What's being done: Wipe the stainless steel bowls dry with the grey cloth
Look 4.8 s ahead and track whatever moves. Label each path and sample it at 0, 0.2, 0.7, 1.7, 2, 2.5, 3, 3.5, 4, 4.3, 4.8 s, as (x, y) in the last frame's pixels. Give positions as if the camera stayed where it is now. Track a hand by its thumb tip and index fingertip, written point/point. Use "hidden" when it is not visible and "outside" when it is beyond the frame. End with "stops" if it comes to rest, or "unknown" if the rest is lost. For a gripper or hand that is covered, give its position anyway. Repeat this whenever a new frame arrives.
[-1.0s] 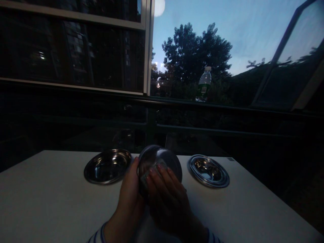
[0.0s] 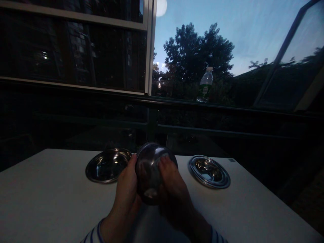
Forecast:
deep stainless steel bowl: (155, 173) (155, 177) (160, 179) (153, 168) (155, 170) (153, 165) (155, 166) (157, 167) (150, 161) (158, 166) (154, 166)
grey cloth: (162, 166) (171, 174) (173, 166) (156, 168) (160, 168) (147, 174) (150, 178) (151, 178) (151, 181) (149, 182) (164, 167)
left hand: (138, 156)/(144, 157) (141, 157)/(147, 158) (146, 159)/(151, 161) (136, 155)/(143, 154) (137, 154)/(145, 152) (135, 153)/(143, 151) (136, 153)/(143, 153) (136, 153)/(144, 151) (129, 150)/(138, 146) (135, 152)/(144, 150) (135, 152)/(144, 149)
right hand: (162, 186)/(160, 164) (170, 177)/(171, 157) (175, 168)/(172, 151) (160, 191)/(153, 167) (160, 190)/(154, 168) (153, 201)/(144, 179) (158, 201)/(145, 181) (160, 200)/(146, 182) (163, 200)/(146, 186) (164, 199)/(148, 184) (169, 189)/(159, 170)

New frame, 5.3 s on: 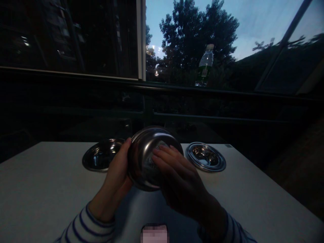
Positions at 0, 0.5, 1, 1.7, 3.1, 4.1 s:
deep stainless steel bowl: (153, 158) (150, 156) (149, 156) (147, 152) (157, 166) (158, 166)
grey cloth: (156, 156) (159, 154) (160, 155) (156, 159) (146, 164) (176, 157)
left hand: (131, 140)/(141, 138) (132, 140)/(141, 138) (130, 140)/(139, 137) (123, 140)/(133, 136) (141, 146)/(146, 148) (144, 146)/(150, 152)
right hand: (166, 174)/(155, 157) (168, 171)/(157, 155) (169, 170)/(157, 155) (166, 176)/(153, 160) (157, 179)/(146, 161) (179, 148)/(171, 137)

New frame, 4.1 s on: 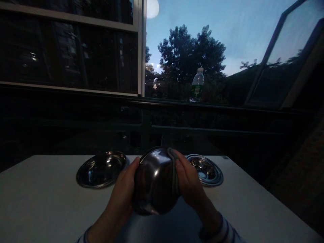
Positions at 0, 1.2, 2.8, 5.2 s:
deep stainless steel bowl: (155, 181) (148, 172) (157, 185) (159, 191)
grey cloth: (174, 171) (175, 172) (137, 179) (199, 189)
left hand: (142, 160)/(148, 166) (127, 156)/(135, 152) (137, 162)/(143, 161) (173, 201)/(167, 206)
right hand: (176, 161)/(169, 151) (178, 167)/(176, 149) (138, 186)/(134, 166) (205, 184)/(199, 176)

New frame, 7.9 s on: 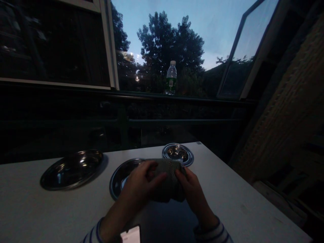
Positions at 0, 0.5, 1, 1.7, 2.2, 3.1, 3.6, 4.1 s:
grey cloth: (168, 180) (165, 191) (173, 169) (170, 168) (148, 163) (175, 168) (150, 164) (137, 182)
left hand: (162, 172)/(157, 164) (155, 171)/(160, 171) (144, 160)/(143, 153) (145, 160)/(146, 162) (149, 159)/(147, 157) (130, 161)/(129, 161) (119, 183)/(122, 184) (116, 190)/(121, 184)
right hand: (175, 170)/(169, 168) (173, 168)/(168, 166) (200, 151)/(197, 149) (190, 150)/(187, 148) (153, 189)/(142, 177) (179, 158)/(175, 153) (153, 164)/(147, 158) (140, 172)/(136, 168)

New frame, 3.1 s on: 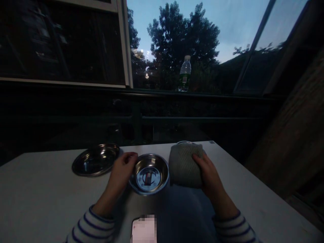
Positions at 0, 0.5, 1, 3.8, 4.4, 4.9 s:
deep stainless steel bowl: (148, 174) (144, 174) (143, 177) (142, 176) (143, 180) (143, 180)
grey cloth: (186, 165) (161, 160) (149, 176) hidden hidden (142, 193)
left hand: (143, 156)/(142, 155) (133, 176)/(135, 176) (130, 181)/(133, 176) (128, 184)/(132, 179) stops
right hand: (190, 155)/(186, 150) (164, 160)/(158, 154) (151, 167)/(147, 163) unknown

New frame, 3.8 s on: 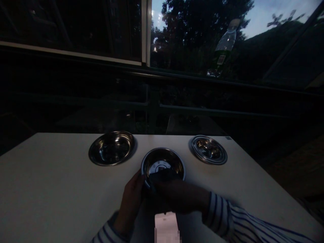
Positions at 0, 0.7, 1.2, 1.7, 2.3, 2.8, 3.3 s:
deep stainless steel bowl: (163, 171) (164, 175) (165, 175) (170, 179) (172, 184) (170, 178) (167, 176)
grey cloth: hidden hidden (160, 184) (160, 191) (161, 180) (174, 157) (170, 155)
left hand: (145, 174)/(147, 168) (145, 174)/(147, 169) (145, 175)/(148, 170) (149, 176)/(154, 172) (152, 176)/(156, 170) (152, 176)/(155, 169) (150, 174)/(153, 167)

